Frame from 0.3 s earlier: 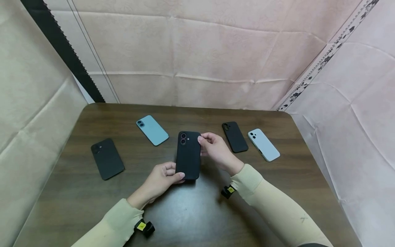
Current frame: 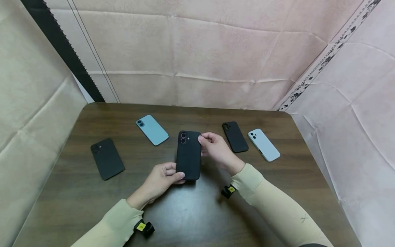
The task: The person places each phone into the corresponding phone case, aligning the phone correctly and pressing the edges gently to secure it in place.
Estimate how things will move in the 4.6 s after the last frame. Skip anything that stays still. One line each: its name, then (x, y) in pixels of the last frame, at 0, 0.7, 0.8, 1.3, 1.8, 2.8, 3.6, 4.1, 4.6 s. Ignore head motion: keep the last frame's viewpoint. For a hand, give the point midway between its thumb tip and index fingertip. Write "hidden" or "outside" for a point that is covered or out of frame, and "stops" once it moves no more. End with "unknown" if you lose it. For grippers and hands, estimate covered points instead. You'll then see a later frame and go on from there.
phone in black case: (189, 156) (187, 157) (187, 157) (185, 162) (183, 160) (179, 154) (175, 151) (177, 152) (174, 151)
left hand: (183, 171) (181, 167) (180, 169) (179, 166) (174, 162) (170, 156) (167, 154) stops
right hand: (197, 138) (196, 141) (195, 141) (193, 146) (190, 151) (186, 160) (185, 163) (185, 166) (184, 169)

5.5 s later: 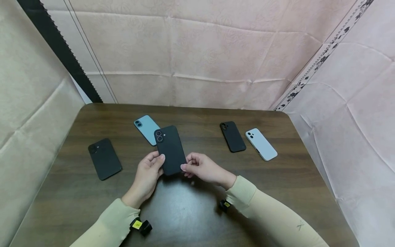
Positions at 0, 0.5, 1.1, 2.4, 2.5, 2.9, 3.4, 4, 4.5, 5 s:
phone in black case: (171, 150) (175, 154) (178, 151) (186, 160) (186, 160) (182, 166) (183, 170) (182, 172) (181, 177) (182, 170)
left hand: (163, 153) (166, 156) (172, 162) (177, 170) (177, 170) (174, 159) (174, 162) (173, 156) (171, 158) (174, 160)
right hand: (182, 167) (182, 162) (184, 158) (192, 141) (192, 141) (188, 146) (187, 150) (186, 151) (183, 155) (188, 151)

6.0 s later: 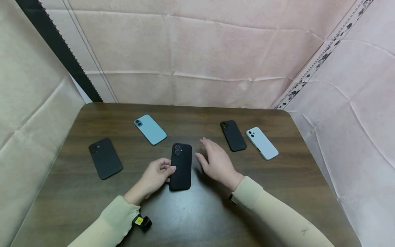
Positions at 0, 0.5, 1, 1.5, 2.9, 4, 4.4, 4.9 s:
left hand: (174, 166) (172, 168) (174, 166) (173, 169) (162, 134) (149, 134) (149, 132) (149, 136)

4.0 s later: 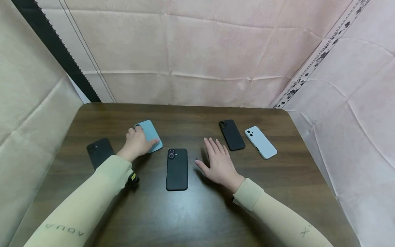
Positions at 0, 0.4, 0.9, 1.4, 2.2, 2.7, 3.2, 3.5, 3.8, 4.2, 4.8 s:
teal phone: (149, 136) (150, 135) (151, 135) (152, 135) (153, 136) (157, 137) (164, 140) (172, 147) (180, 153) (185, 158) (187, 160)
left hand: (147, 134) (147, 132) (147, 136) (149, 140) (147, 139) (149, 141) (158, 143) (165, 151) (172, 158) (177, 163) (180, 166)

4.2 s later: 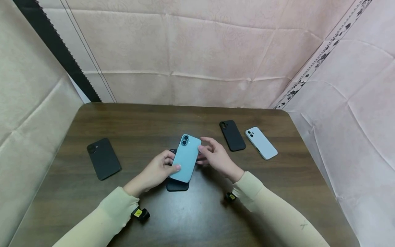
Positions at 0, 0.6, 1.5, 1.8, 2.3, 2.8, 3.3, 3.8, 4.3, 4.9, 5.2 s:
left hand: (178, 163) (181, 166) (182, 157) (182, 156) (183, 154) (182, 155) (181, 157) (181, 159) stops
right hand: (198, 143) (197, 143) (196, 145) (195, 147) (195, 150) (194, 151) (204, 148) (229, 136) (253, 136) (258, 139) (259, 140)

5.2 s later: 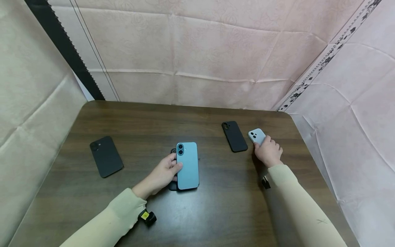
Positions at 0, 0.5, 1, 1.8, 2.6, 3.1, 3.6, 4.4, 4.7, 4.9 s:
teal phone: (188, 166) (188, 166) (188, 166) (188, 167) (184, 162) (184, 161) (187, 160) (184, 160) stops
pale blue phone case: (260, 141) (261, 141) (261, 140) (261, 144) (239, 140) (215, 148) (206, 151) (199, 157) (196, 158) (194, 159)
right hand: (261, 141) (261, 141) (262, 140) (266, 137) (244, 134) (219, 142) (210, 144) (202, 150) (200, 151) (199, 153)

